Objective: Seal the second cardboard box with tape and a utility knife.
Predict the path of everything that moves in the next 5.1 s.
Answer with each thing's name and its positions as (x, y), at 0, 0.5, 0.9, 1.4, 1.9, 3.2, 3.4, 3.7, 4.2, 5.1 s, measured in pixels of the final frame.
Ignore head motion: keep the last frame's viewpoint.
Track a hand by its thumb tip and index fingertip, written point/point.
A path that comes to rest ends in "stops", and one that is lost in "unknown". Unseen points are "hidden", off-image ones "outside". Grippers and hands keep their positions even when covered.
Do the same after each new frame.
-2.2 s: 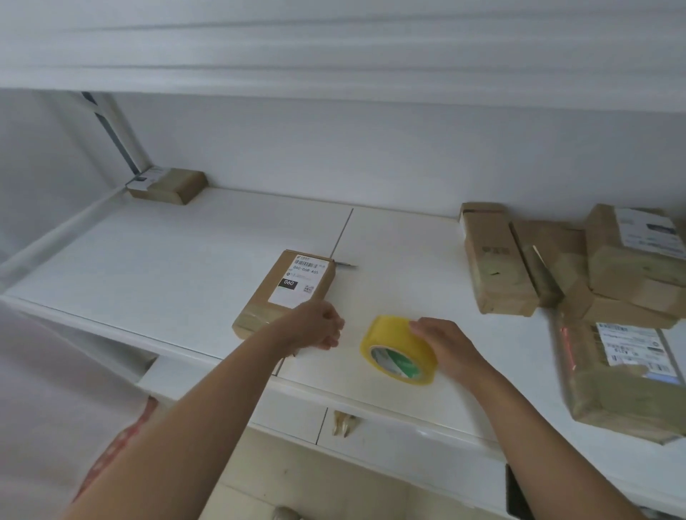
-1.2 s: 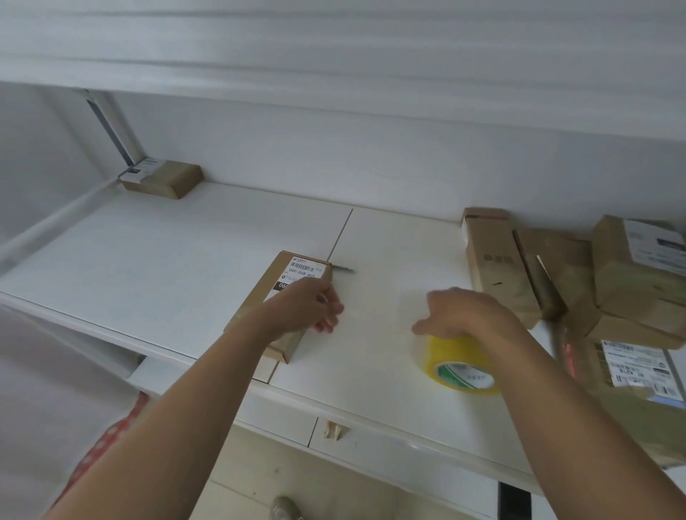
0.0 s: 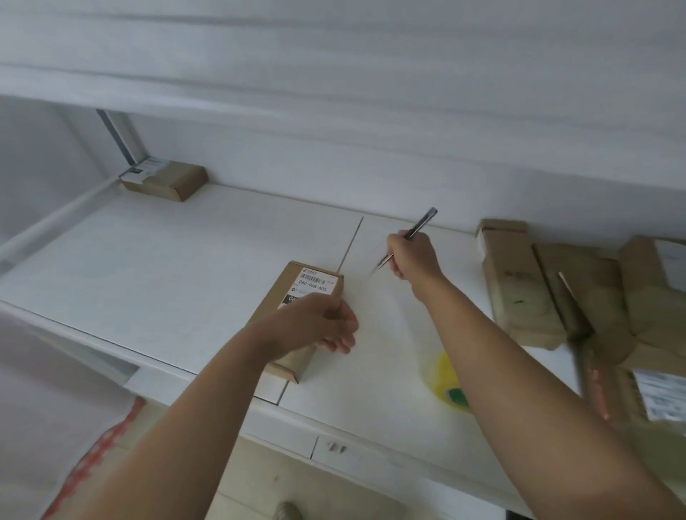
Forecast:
silver utility knife: (405, 239) (461, 281) (470, 289) (515, 346) (523, 356) (442, 326) (439, 327) (431, 333) (431, 315) (424, 319)
left hand: (349, 328)/(352, 331) (372, 333)/(379, 337) (366, 341)/(373, 343) (372, 373)/(369, 367) (383, 371)/(377, 377) (379, 362)/(377, 367) (378, 360)/(377, 366) (371, 360)/(372, 369) stops
right hand: (392, 249)/(392, 252) (450, 288)/(461, 284) (459, 289)/(453, 300) (504, 352)/(494, 348) (528, 363)/(518, 361) (448, 326)/(442, 338) (444, 327)/(439, 341) (432, 338)/(431, 350) (435, 323)/(432, 324) (418, 370)/(419, 374)

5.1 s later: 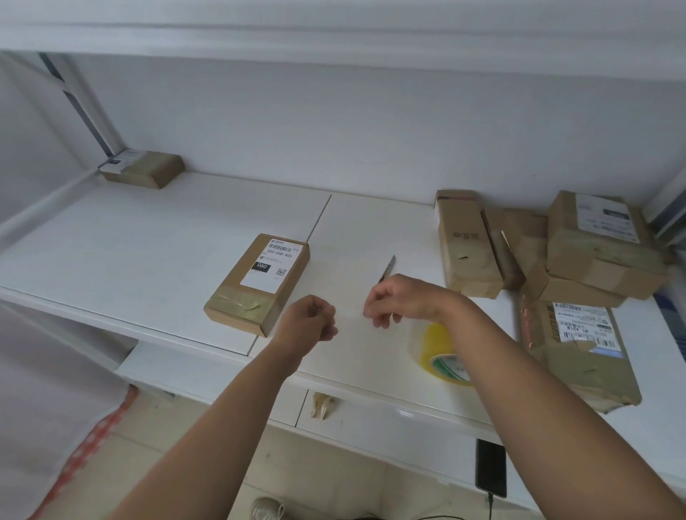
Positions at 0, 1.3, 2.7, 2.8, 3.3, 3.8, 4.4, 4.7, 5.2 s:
small cardboard box with white label: (258, 283) (258, 283) (255, 282) (255, 281) (255, 281) (218, 275) (218, 275) (218, 275) (240, 278)
strip of clear tape: (348, 319) (353, 338) (254, 289) (252, 290) (255, 296) (226, 282) (224, 301) (237, 279) (246, 302)
left hand: (328, 310)/(330, 315) (314, 301)/(307, 300) (234, 325)/(249, 308) (235, 327)/(249, 308) (235, 332)/(255, 309) (215, 286)/(221, 287) (215, 298)/(214, 304) (222, 283)/(229, 285) (228, 312)/(238, 288)
right hand: (366, 312)/(367, 317) (353, 329)/(364, 322) (267, 284)/(264, 282) (265, 288)/(260, 287) (266, 296)/(259, 296) (237, 285)/(239, 285) (235, 289)/(234, 279) (255, 289)/(245, 282) (262, 308)/(259, 306)

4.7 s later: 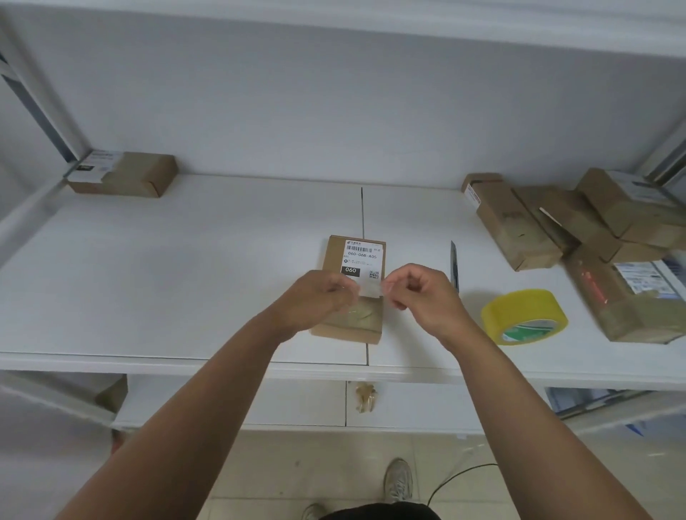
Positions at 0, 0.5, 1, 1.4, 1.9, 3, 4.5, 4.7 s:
strip of clear tape: (369, 288) (360, 311) (360, 314) (362, 314) (374, 316) (370, 317) hidden hidden
left hand: (354, 295)/(357, 296) (343, 324)/(342, 297) (343, 331)/(355, 315) (322, 344)/(356, 316) (318, 362)/(353, 322) (338, 339)/(357, 310) (351, 326)/(346, 293) (350, 331)/(343, 300)
right hand: (390, 295)/(386, 290) (380, 313)/(379, 312) (381, 316)/(379, 313) (381, 313)/(380, 314) (401, 315)/(397, 322) (379, 308)/(384, 322) (359, 327)/(372, 296) (357, 326)/(369, 296)

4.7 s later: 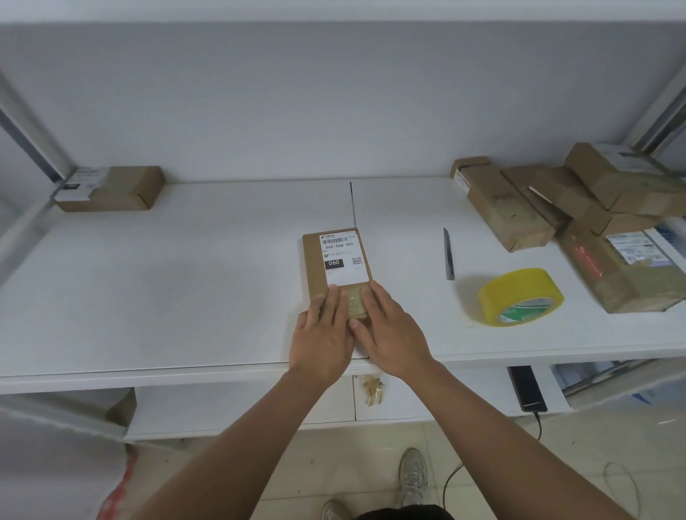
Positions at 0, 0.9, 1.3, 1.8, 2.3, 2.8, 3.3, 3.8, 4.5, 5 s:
small cardboard box with white label: (339, 278) (340, 279) (340, 277) (338, 276) (294, 262) (265, 267) (244, 270) (163, 272) (129, 237) (115, 223)
left hand: (348, 325)/(339, 296) (351, 319)/(344, 294) (356, 327)/(350, 295) (337, 311)/(331, 279) (267, 259)/(257, 259) (240, 256)/(239, 272) (227, 263)/(221, 279) (118, 269)/(131, 275) (50, 283)/(48, 267) (68, 252)/(53, 228)
right hand: (355, 320)/(365, 289) (369, 317)/(369, 296) (363, 286)/(371, 285) (352, 286)/(362, 294) (300, 274)/(306, 248) (299, 247)/(308, 258) (274, 261)/(296, 256) (150, 286)/(172, 268) (113, 256)/(110, 244) (101, 250)/(104, 230)

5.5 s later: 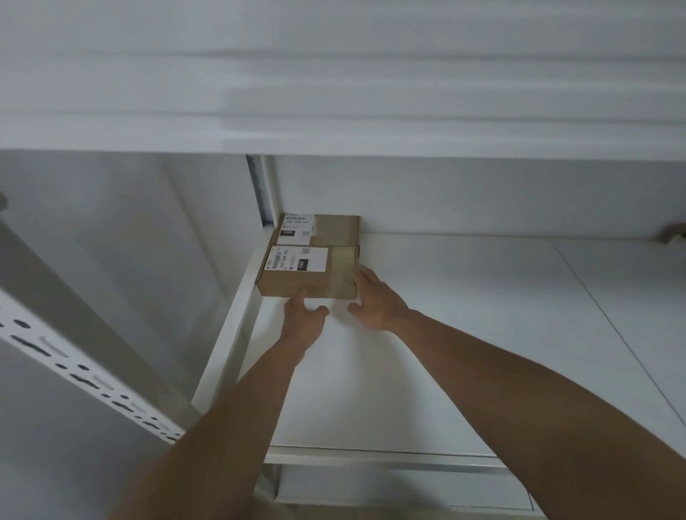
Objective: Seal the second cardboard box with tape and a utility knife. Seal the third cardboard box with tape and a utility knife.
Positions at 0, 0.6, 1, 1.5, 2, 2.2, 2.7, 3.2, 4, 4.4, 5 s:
cardboard box with white label and torn end: outside outside outside outside outside outside outside outside (632, 329) (621, 349) (658, 351)
left hand: (325, 307)/(306, 286) (423, 319)/(404, 299) (562, 330)/(537, 308) (641, 330)/(644, 325) outside outside outside outside outside/(666, 337) (637, 368)/(613, 373) (683, 391)/(682, 402)
right hand: (351, 304)/(353, 274) (455, 326)/(453, 294) (590, 332)/(578, 311) (669, 322)/(656, 317) outside outside outside outside outside/(684, 337) (682, 382)/(672, 373) outside/(678, 380)

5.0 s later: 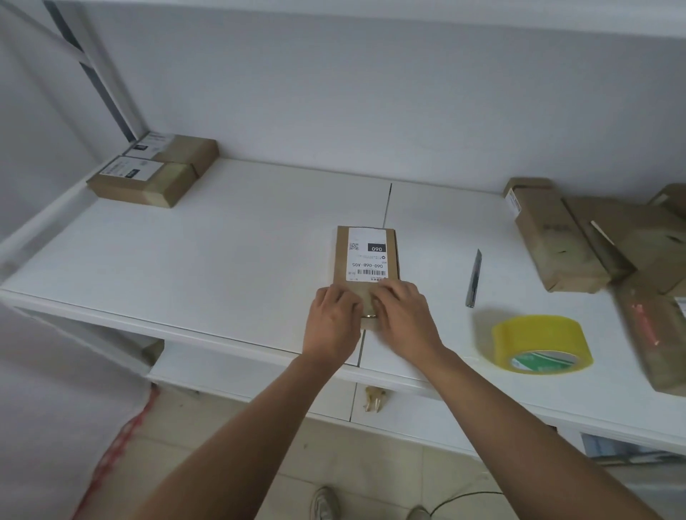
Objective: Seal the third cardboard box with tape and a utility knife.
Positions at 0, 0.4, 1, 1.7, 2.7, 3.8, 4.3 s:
yellow tape roll: (541, 344) (541, 344) (541, 344) (538, 348) (597, 357) (592, 355) (548, 343)
cardboard box with white label and torn end: (366, 273) (367, 275) (374, 274) (415, 260) (432, 265) stops
left hand: (351, 302)/(353, 313) (353, 293)/(361, 292) (367, 298)/(371, 305) (397, 287)/(397, 282) (473, 352)/(471, 339) (474, 338)/(479, 333) (439, 333)/(442, 332)
right hand: (377, 302)/(372, 300) (378, 304)/(364, 293) (385, 304)/(380, 295) (497, 321)/(526, 329) (592, 334)/(587, 344) (561, 319)/(613, 334) (519, 308)/(558, 325)

